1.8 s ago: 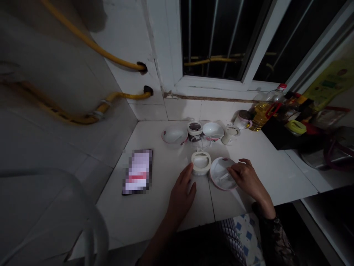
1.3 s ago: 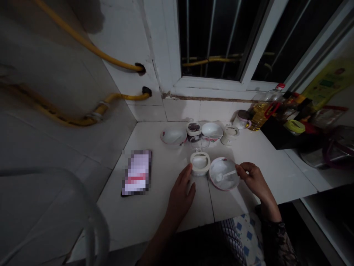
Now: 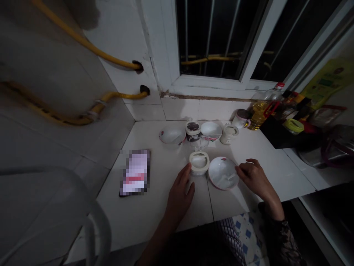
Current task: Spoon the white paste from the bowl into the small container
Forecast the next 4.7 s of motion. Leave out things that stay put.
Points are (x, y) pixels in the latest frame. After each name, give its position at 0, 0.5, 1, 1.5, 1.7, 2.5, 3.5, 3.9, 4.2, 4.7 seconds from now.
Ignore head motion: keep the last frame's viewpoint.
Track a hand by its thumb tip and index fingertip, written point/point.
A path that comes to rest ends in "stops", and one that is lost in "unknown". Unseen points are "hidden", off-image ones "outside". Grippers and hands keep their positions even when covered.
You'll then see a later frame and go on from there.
small white plastic spoon: (230, 176) (222, 177) (227, 167) (215, 161) (230, 168) (226, 170) (226, 171) (223, 159) (211, 162) (230, 173)
right hand: (235, 166)/(243, 179) (226, 166)/(235, 178) (236, 159)/(241, 173) (226, 160)/(225, 167) (238, 160)/(242, 171) (234, 162)/(239, 174) (235, 162)/(240, 176) (237, 155)/(237, 168) (220, 160)/(218, 167) (235, 164)/(241, 175)

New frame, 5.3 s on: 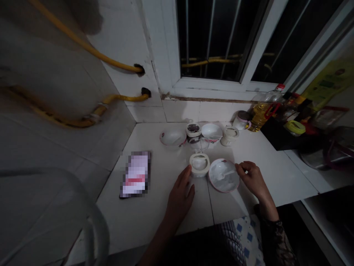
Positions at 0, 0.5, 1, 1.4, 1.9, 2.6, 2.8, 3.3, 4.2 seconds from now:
small white plastic spoon: (227, 174) (223, 175) (228, 173) (211, 164) (231, 172) (226, 171) (229, 171) (216, 161) (231, 183)
right hand: (234, 164)/(242, 177) (228, 167)/(235, 178) (236, 164)/(243, 178) (222, 163)/(221, 170) (237, 163)/(243, 175) (234, 163)/(239, 176) (237, 164)/(242, 178) (228, 161)/(227, 170) (235, 175)/(245, 185)

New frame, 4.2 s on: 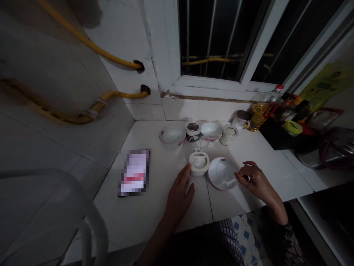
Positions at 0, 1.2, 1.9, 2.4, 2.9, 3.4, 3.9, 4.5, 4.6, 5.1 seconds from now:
small white plastic spoon: (230, 182) (229, 177) (230, 175) (227, 175) (216, 160) (230, 169) (224, 177) (218, 170) stops
right hand: (235, 173)/(244, 183) (237, 169)/(247, 181) (235, 169)/(241, 180) (237, 167)/(244, 181) (227, 160)/(226, 169) (237, 163)/(242, 174) (227, 168)/(234, 179) (223, 165)/(221, 166) (224, 166)/(221, 170) (222, 169)/(220, 170)

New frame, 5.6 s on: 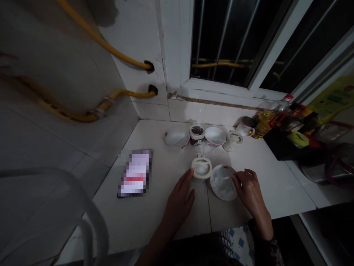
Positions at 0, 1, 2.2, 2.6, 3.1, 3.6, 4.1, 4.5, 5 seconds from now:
small white plastic spoon: (226, 178) (230, 182) (210, 167) (217, 170) (233, 181) (225, 187) (227, 185) (232, 178) (212, 173)
right hand: (232, 175)/(232, 181) (241, 176)/(242, 190) (218, 164)/(218, 174) (230, 168)/(228, 179) (242, 175)/(244, 184) (230, 179)/(235, 193) (237, 178)/(239, 192) (244, 174)/(246, 187) (218, 174)/(215, 179)

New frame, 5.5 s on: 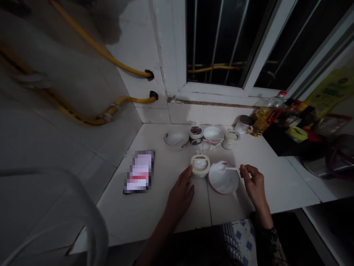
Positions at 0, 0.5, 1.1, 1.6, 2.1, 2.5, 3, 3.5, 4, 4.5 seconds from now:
small white plastic spoon: (228, 168) (228, 172) (222, 176) (221, 182) (223, 185) (234, 180) (233, 182) (226, 182) (229, 180) (230, 181)
right hand: (241, 166)/(241, 177) (234, 169)/(235, 177) (227, 175)/(228, 180) (226, 180)/(225, 186) (230, 181)/(228, 184) (240, 174)/(242, 182) (238, 175)/(240, 184) (232, 174)/(233, 183) (239, 171)/(238, 183) (240, 171)/(240, 184)

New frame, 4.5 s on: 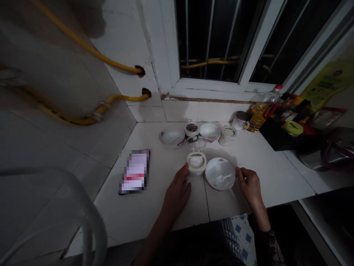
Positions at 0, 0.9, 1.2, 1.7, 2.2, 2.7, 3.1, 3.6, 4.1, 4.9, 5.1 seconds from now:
small white plastic spoon: (227, 177) (223, 174) (226, 172) (211, 158) (224, 165) (221, 173) (219, 174) (223, 173) (218, 158) (225, 167) (225, 169)
right hand: (236, 167)/(237, 179) (233, 165)/(233, 177) (237, 164)/(236, 176) (221, 156)/(218, 162) (234, 159)/(233, 168) (226, 163)/(227, 170) (224, 164)/(225, 173) (233, 162)/(233, 175) (230, 151)/(227, 161) (233, 161)/(233, 168) (230, 161)/(232, 169)

